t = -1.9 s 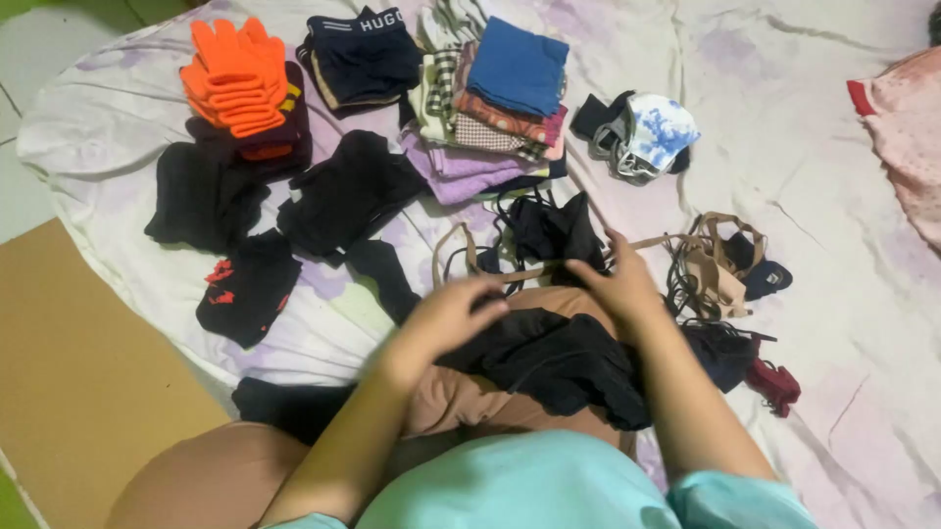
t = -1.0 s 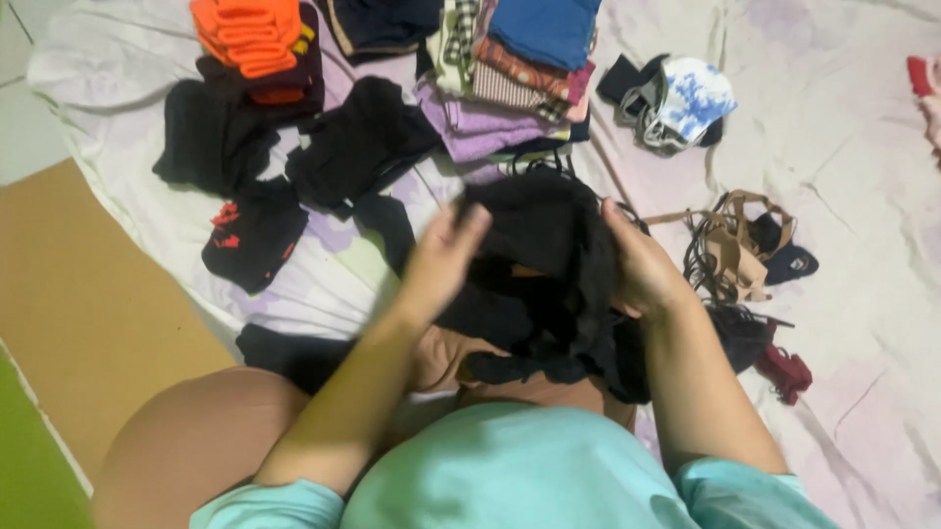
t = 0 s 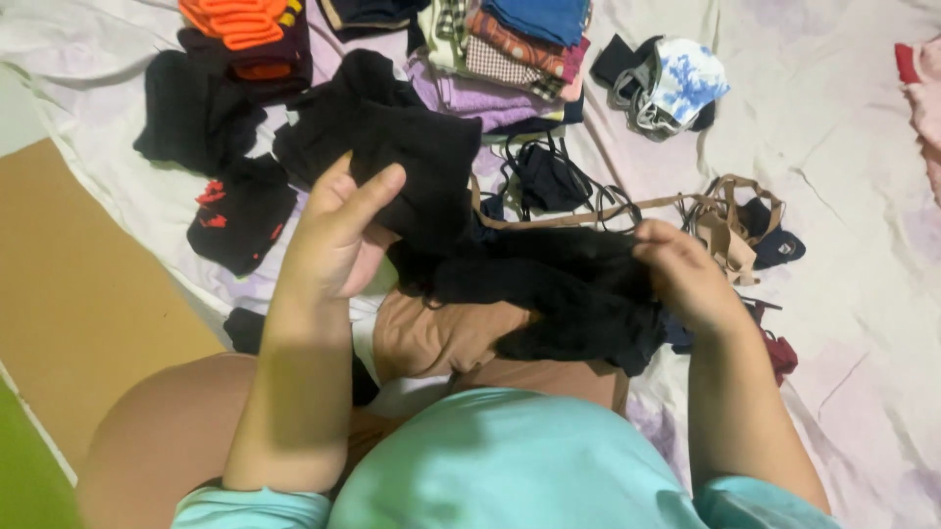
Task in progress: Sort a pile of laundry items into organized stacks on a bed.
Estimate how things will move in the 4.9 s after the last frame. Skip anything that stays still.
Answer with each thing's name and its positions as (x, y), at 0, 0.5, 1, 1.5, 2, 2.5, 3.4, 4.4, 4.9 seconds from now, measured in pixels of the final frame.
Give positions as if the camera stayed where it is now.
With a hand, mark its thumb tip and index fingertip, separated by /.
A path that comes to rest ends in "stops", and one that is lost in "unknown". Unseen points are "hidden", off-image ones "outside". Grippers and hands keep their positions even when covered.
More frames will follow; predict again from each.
black sock: (412, 169) (454, 187) (437, 208) (314, 135) (318, 129) (280, 164) (451, 158) (613, 271) (602, 261)
black sock: (581, 264) (674, 170) (534, 220) (465, 175) (594, 192) (606, 181) (472, 144) (620, 260) (610, 249)
left hand: (392, 174)/(408, 140) (403, 165)/(453, 168) (437, 188)/(445, 145) (287, 131)/(299, 102) (275, 123)/(291, 105) (209, 120)/(236, 66) (425, 240)/(424, 157) (517, 311)/(502, 274) (496, 262)/(488, 250)
right hand: (638, 260)/(631, 253) (794, 147)/(748, 144) (577, 191)/(574, 189) (619, 238)/(609, 210) (777, 137)/(746, 122) (754, 72)/(727, 49) outside (712, 169)/(724, 184) (699, 178)/(718, 183)

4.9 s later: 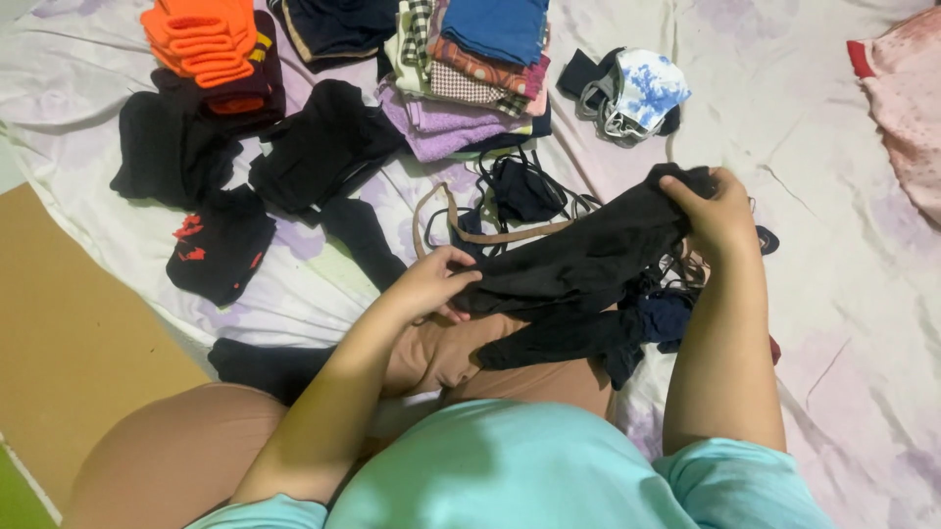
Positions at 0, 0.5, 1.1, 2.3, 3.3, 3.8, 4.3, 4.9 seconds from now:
black sock: (581, 267) (557, 251) (472, 248) (448, 213) (236, 254) (209, 249) stops
black sock: (588, 256) (566, 245) (479, 240) (453, 208) (235, 254) (213, 252) stops
black face mask: (525, 188) (525, 188) (525, 188) (525, 188) (525, 188) (525, 188) (526, 172) (465, 212)
left hand: (478, 277)/(471, 266) (490, 331)/(491, 261) (467, 246)/(490, 261) (416, 225)/(418, 219) (268, 201)/(211, 174) (380, 209)/(369, 172) (458, 250)/(459, 227) (442, 226)/(443, 206)
right hand: (666, 180)/(686, 184) (624, 183)/(630, 138) (517, 200)/(502, 139) (484, 238)/(486, 186) (353, 201)/(347, 169) (606, 245)/(606, 241) (521, 210)/(526, 189) (514, 225)/(519, 142)

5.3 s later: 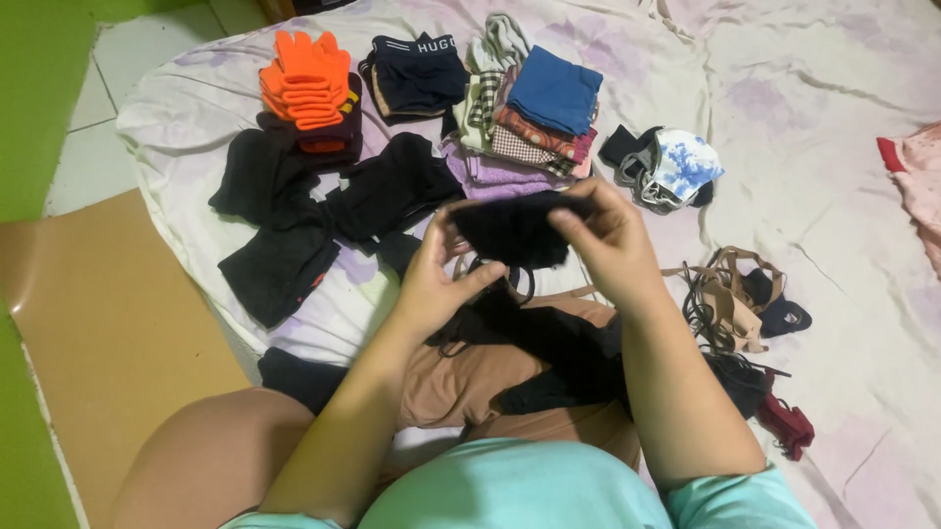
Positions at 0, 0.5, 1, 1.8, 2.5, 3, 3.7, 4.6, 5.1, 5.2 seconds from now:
black face mask: (515, 231) (595, 139) (484, 250) (581, 259) (689, 164) stops
navy face mask with ties: (509, 283) (509, 283) (509, 283) (509, 283) (509, 283) (509, 283) (509, 283) (514, 282) (525, 201) (578, 192)
left hand: (500, 269)/(477, 214) (517, 286)/(523, 280) (440, 254)/(470, 235) (512, 314)/(513, 261) (491, 288)/(481, 255) (494, 278)/(485, 246) (493, 288)/(484, 249) (489, 311)/(488, 293) (486, 266)/(465, 253) (471, 265)/(467, 236)
right hand: (554, 222)/(557, 210) (641, 123)/(658, 104) (509, 229)/(516, 225) (587, 270)/(569, 261) (696, 169)/(748, 157) (617, 263)/(617, 260) (563, 276)/(569, 273) (517, 272)/(537, 267) (577, 177)/(584, 169) (628, 156)/(639, 160)

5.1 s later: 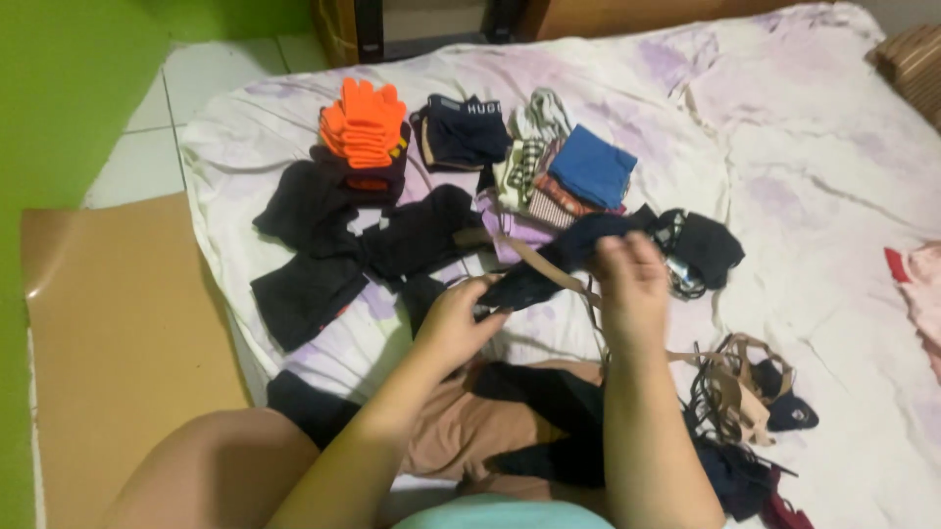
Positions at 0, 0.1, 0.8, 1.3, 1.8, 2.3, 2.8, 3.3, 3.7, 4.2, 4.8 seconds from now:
navy face mask with ties: (559, 259) (614, 260) (540, 294) (518, 297) (513, 296) (506, 298) (519, 283) (529, 269) (566, 255) (571, 290) (534, 303)
left hand: (511, 314)/(492, 297) (498, 310)/(498, 283) (514, 304)/(523, 324) (478, 266)/(467, 247) (452, 255)/(450, 250) (488, 292)/(488, 275) (469, 269)/(478, 265) (483, 278)/(477, 233) (474, 277)/(487, 245) (515, 314)/(510, 266) (490, 287)/(483, 284)
right hand: (613, 246)/(621, 239) (668, 235)/(678, 241) (590, 240)/(582, 255) (555, 274)/(552, 274) (548, 282)/(547, 283) (527, 307)/(537, 294) (582, 267)/(564, 277) (616, 269)/(584, 245) (611, 265)/(612, 237) (610, 277)/(602, 261) (576, 300)/(570, 290)

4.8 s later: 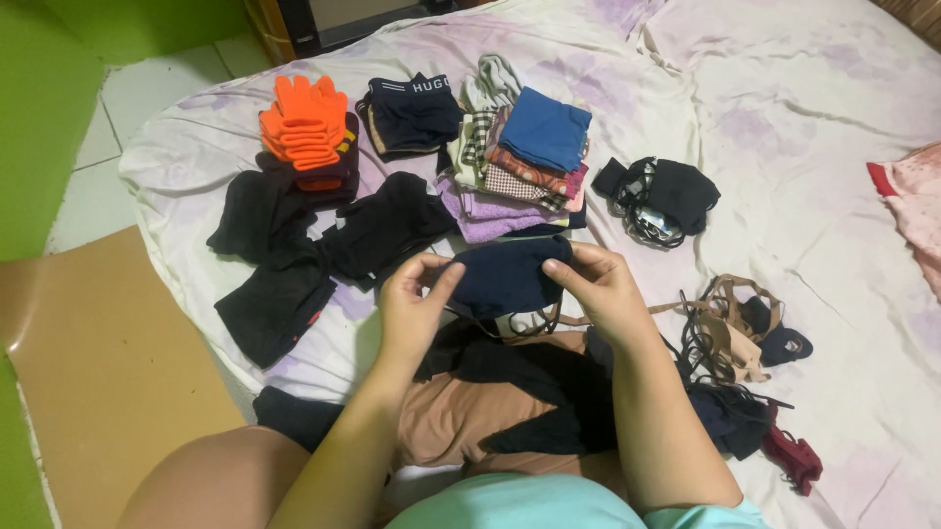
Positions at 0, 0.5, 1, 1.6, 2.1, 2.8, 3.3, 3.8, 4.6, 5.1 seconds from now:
navy face mask with ties: (507, 278) (521, 292) (717, 182) (711, 203) stops
beige face mask: (734, 350) (734, 350) (734, 350) (734, 350) (734, 350) (659, 254) (518, 307) (491, 321) (692, 220) (677, 193)
brown mask with long straps: (735, 304) (735, 304) (735, 304) (735, 304) (735, 304) (735, 304) (735, 304) (735, 304) (735, 304) (711, 314)
left hand: (459, 269)/(451, 268) (453, 272)/(448, 267) (443, 270)/(448, 268) (432, 263)/(437, 258) (450, 270)/(456, 263) (496, 304)/(498, 277) (501, 304)/(497, 291) (479, 281)/(485, 281) (446, 274)/(459, 274) (444, 273)/(455, 269)
right hand: (546, 268)/(539, 258) (583, 273)/(581, 252) (757, 166)/(762, 162) (615, 342)/(628, 303) (619, 301)/(624, 292) (677, 260)/(664, 253) (540, 312)/(549, 242) (536, 298)/(518, 288) (706, 225)/(699, 219) (749, 307)/(751, 301)

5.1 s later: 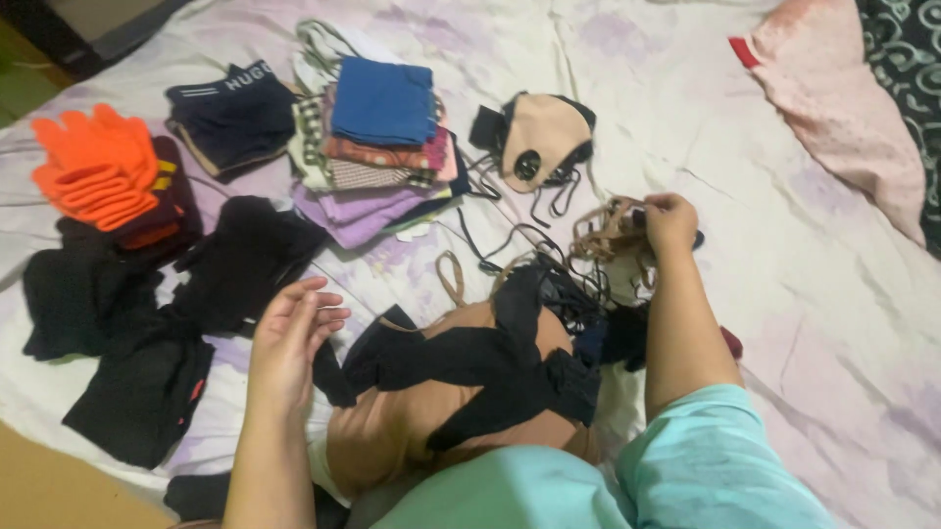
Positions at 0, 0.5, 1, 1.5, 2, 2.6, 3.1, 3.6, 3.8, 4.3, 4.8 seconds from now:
navy face mask with logo: (691, 238) (678, 244) (573, 235) (402, 318) (376, 334) (372, 333) (384, 321) (503, 210) (528, 140) (541, 140) (541, 140)
brown mask with long straps: (610, 231) (610, 225) (554, 235) (366, 330) (303, 349) (306, 341) stops
maroon face mask: (731, 344) (731, 344) (731, 344) (731, 344) (731, 344) (731, 344) (731, 344) (731, 344) (731, 344) (731, 344) (586, 277)
bunch of dark face masks: (615, 335) (615, 335) (615, 335) (615, 335) (615, 335) (615, 335) (615, 335) (615, 335) (615, 335) (615, 335) (580, 322)
left hand: (312, 296)/(326, 284) (350, 300)/(361, 289) (360, 305)/(368, 288) (362, 298)/(368, 294) (385, 299)/(397, 284) (337, 295)/(367, 293) (341, 295)/(372, 301) (327, 291)/(367, 280) (327, 292)/(368, 282) (319, 290)/(355, 280) (343, 290)/(378, 280)
right hand: (645, 206)/(646, 200) (610, 231)/(618, 231) (556, 234)/(552, 229) (450, 268)/(441, 263) (437, 281)/(421, 275) (430, 284)/(411, 272) (431, 286)/(415, 269) (528, 174)/(529, 170) (562, 110)/(565, 110) (663, 260)/(668, 248) (580, 264)/(571, 267)

